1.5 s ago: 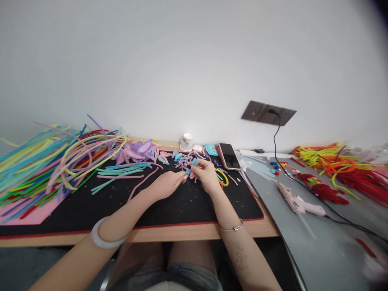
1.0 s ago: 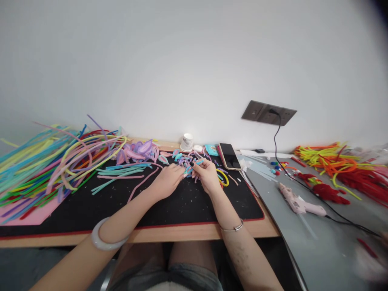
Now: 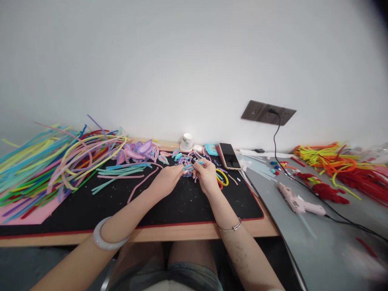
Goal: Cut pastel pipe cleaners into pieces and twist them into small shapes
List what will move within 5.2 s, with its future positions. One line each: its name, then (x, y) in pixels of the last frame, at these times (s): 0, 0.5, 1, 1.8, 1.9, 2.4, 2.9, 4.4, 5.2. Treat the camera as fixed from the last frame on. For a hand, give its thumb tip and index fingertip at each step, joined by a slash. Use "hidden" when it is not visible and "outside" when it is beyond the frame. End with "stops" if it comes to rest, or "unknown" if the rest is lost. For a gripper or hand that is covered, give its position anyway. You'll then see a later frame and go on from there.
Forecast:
left hand: (184, 172)/(184, 175) (181, 169)/(181, 175) (182, 169)/(183, 176) (182, 171)/(183, 181) (182, 171)/(182, 181) (182, 172)/(181, 182) (185, 175)/(182, 183) (182, 168)/(181, 176) (183, 171)/(183, 178)
right hand: (194, 162)/(196, 166) (194, 162)/(193, 164) (191, 167)/(189, 167) (191, 171)/(188, 173) (192, 170)/(190, 173) (187, 172)/(185, 172) (186, 174)/(186, 171) (190, 168)/(187, 170) (187, 171)/(188, 174)

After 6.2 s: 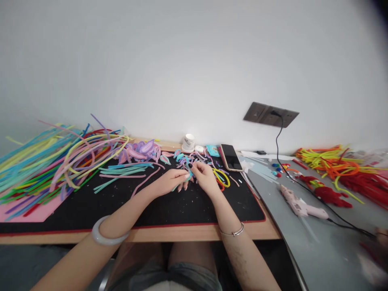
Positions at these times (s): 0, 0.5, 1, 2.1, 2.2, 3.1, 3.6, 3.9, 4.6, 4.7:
light blue pipe cleaner bundle: (189, 173) (183, 170) (182, 163) (186, 175) (186, 175) (186, 178) (187, 172) stops
left hand: (189, 176)/(188, 186) (184, 166)/(186, 166) (181, 165)/(184, 161) (185, 173)/(183, 177) (185, 172)/(184, 177) (187, 180)/(183, 184) (186, 176)/(182, 180) (186, 174)/(182, 179) (187, 179)/(183, 183) (187, 178)/(183, 181)

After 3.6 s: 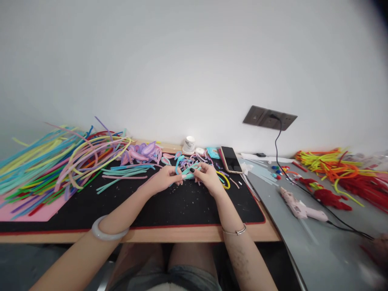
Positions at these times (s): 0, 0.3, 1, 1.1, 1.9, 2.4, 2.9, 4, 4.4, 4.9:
light blue pipe cleaner bundle: (187, 174) (186, 171) (187, 172) (187, 172) (187, 174) (188, 173) (187, 172) (189, 171) (189, 171) (187, 163)
left hand: (186, 177)/(183, 181) (186, 176)/(183, 180) (188, 181)/(183, 184) (187, 179)/(183, 183) (188, 181)/(184, 185) (187, 177)/(185, 179) (185, 171)/(185, 173) (185, 171)/(183, 174) (184, 171)/(183, 173) (182, 167)/(180, 167)
right hand: (193, 171)/(194, 173) (192, 170)/(194, 172) (189, 172)/(190, 173) (189, 172)/(190, 173) (190, 174)/(189, 173) (192, 170)/(194, 170) (192, 170)/(194, 169) (197, 165)/(200, 166) (198, 165)/(199, 166) (186, 174)/(188, 177)

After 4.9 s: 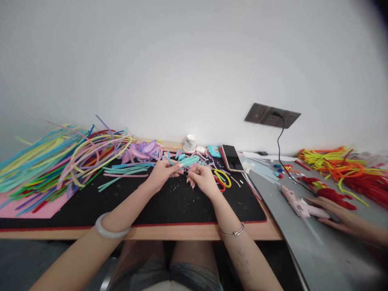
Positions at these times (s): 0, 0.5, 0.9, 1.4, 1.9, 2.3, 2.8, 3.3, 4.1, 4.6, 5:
light blue pipe cleaner bundle: (188, 162) (189, 164) (188, 167) (189, 164) (191, 167) (192, 165) (195, 193) (192, 196) (190, 174) stops
left hand: (183, 165)/(181, 166) (184, 167)/(182, 172) (186, 170)/(182, 175) (184, 166)/(181, 170) (187, 170)/(183, 175) (186, 168)/(186, 171) (191, 188)/(187, 194) (190, 192)/(184, 197) (185, 172)/(182, 178) stops
right hand: (187, 173)/(189, 176) (192, 169)/(195, 175) (192, 168)/(197, 175) (186, 173)/(186, 171) (188, 169)/(190, 178) (189, 168)/(189, 176) (191, 173)/(188, 173) (190, 174)/(191, 173) (198, 166)/(200, 171) (196, 168)/(198, 171) (195, 168)/(195, 168)

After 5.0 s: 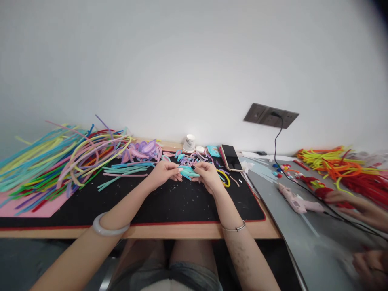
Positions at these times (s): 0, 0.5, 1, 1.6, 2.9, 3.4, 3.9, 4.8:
left hand: (184, 170)/(182, 176) (183, 169)/(182, 174) (183, 169)/(182, 173) (186, 177)/(183, 182) (188, 178)/(182, 183) (188, 179)/(181, 185) (186, 177)/(182, 184) (189, 184)/(185, 189)
right hand: (194, 168)/(194, 168) (190, 169)/(185, 165) (189, 170)/(184, 164) (191, 173)/(186, 169) (188, 174)/(193, 178) (189, 173)/(194, 178) (187, 176)/(190, 180) (186, 173)/(193, 180)

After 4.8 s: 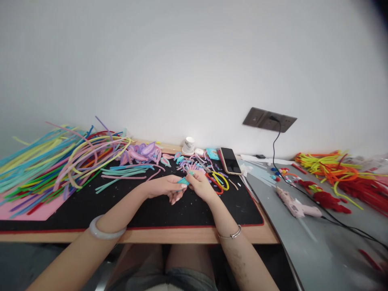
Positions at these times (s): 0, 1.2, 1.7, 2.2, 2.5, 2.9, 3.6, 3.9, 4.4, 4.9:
light blue pipe cleaner bundle: (184, 180) (189, 174) (190, 178) (190, 177) (189, 176) (188, 177) (192, 176) (191, 174) (186, 176) (182, 172)
left hand: (188, 187)/(183, 192) (188, 177)/(184, 185) (191, 178)/(186, 188) (191, 175)/(187, 185) (185, 178)/(184, 184) (191, 174)/(187, 185) (191, 179)/(187, 185) (189, 177)/(188, 180) (191, 173)/(190, 177) (184, 165)/(188, 171)
right hand: (185, 176)/(191, 183) (191, 169)/(194, 179) (190, 171)/(195, 179) (195, 166)/(195, 176) (189, 171)/(194, 179) (191, 168)/(195, 177) (192, 172)/(196, 180) (192, 174)/(197, 177) (193, 168)/(195, 176) (215, 179)/(214, 176)

